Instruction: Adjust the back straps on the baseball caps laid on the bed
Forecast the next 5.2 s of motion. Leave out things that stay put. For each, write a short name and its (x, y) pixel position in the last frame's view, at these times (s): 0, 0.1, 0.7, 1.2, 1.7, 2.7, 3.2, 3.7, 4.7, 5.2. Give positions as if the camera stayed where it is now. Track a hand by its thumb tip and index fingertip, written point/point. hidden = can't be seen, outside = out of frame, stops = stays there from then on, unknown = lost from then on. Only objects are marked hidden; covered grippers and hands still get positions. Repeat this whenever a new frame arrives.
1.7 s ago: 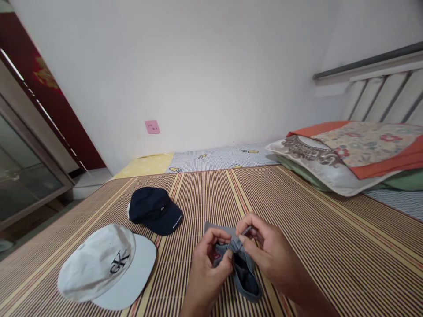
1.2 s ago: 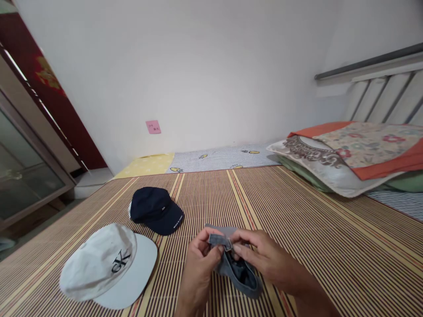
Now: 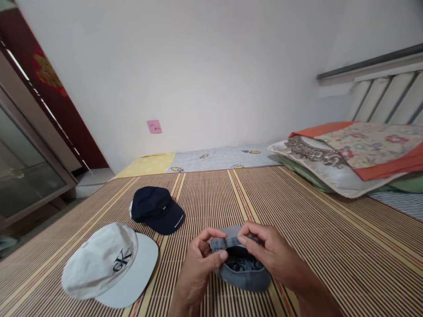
gray baseball cap: (241, 261) (239, 260) (237, 260) (233, 257) (225, 251) (243, 262) (240, 259) (244, 263) (258, 246) (228, 205)
left hand: (227, 253)/(223, 238) (227, 247)/(222, 238) (221, 241)/(218, 235) (206, 230)/(205, 225) (192, 225)/(191, 218) (201, 236)/(202, 233) (203, 230)/(206, 223) (224, 253)/(226, 229) (233, 277)/(239, 264) (200, 235)/(198, 223)
right hand: (239, 236)/(247, 250) (238, 238)/(246, 251) (240, 235)/(248, 249) (245, 230)/(243, 236) (237, 255)/(230, 256) (268, 217)/(248, 214) (260, 227)/(253, 220) (254, 222)/(245, 214) (281, 204)/(277, 203) (278, 203)/(273, 194)

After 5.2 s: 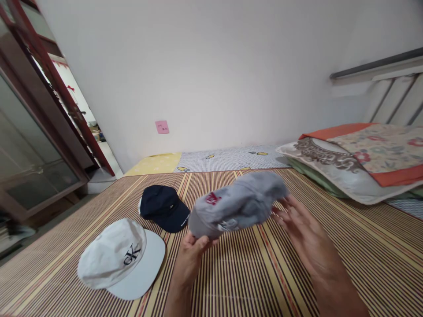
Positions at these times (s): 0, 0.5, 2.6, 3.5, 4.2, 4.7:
gray baseball cap: (237, 205) (164, 211) stops
left hand: (207, 234)/(205, 222) (170, 234)/(165, 226) outside/(205, 294) outside/(199, 303) outside/(199, 314) outside/(218, 316)
right hand: (288, 206)/(282, 196) (258, 218)/(249, 217) unknown

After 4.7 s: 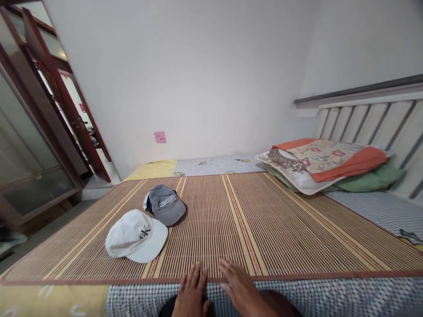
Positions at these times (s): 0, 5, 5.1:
right hand: (225, 284)/(217, 267) (275, 252)/(266, 280) (290, 246)/(270, 269)

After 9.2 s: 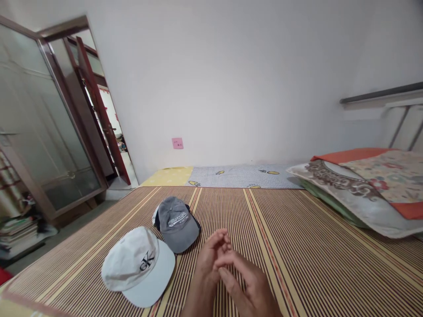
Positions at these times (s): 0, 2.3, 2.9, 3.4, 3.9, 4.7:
gray baseball cap: (177, 224) (207, 225) (241, 235) (247, 238) (242, 249) (243, 245)
left hand: (217, 233)/(219, 233) (209, 247)/(203, 241) (228, 247)/(225, 237) (214, 239)/(220, 233) (231, 258)/(227, 253) (225, 253)/(225, 255)
right hand: (222, 266)/(215, 270) (256, 242)/(247, 247) (272, 241)/(258, 236) (266, 242)/(258, 237) unknown

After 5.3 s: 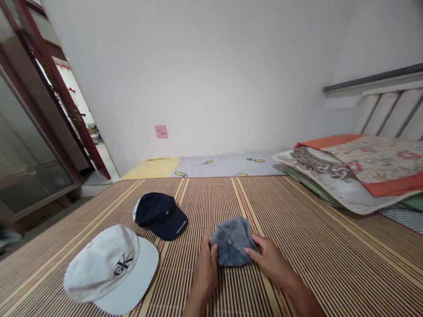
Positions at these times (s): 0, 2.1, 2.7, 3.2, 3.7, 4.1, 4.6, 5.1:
gray baseball cap: (233, 241) (226, 272) (226, 268) (226, 261) (228, 258) (232, 253) (235, 257) (232, 262)
right hand: (245, 246)/(239, 242) (240, 248)/(238, 245) (234, 252)/(244, 270) (234, 272)/(229, 265) (235, 252)/(230, 234) (250, 233)/(246, 229) (255, 224)/(243, 226) (238, 234)/(230, 238)

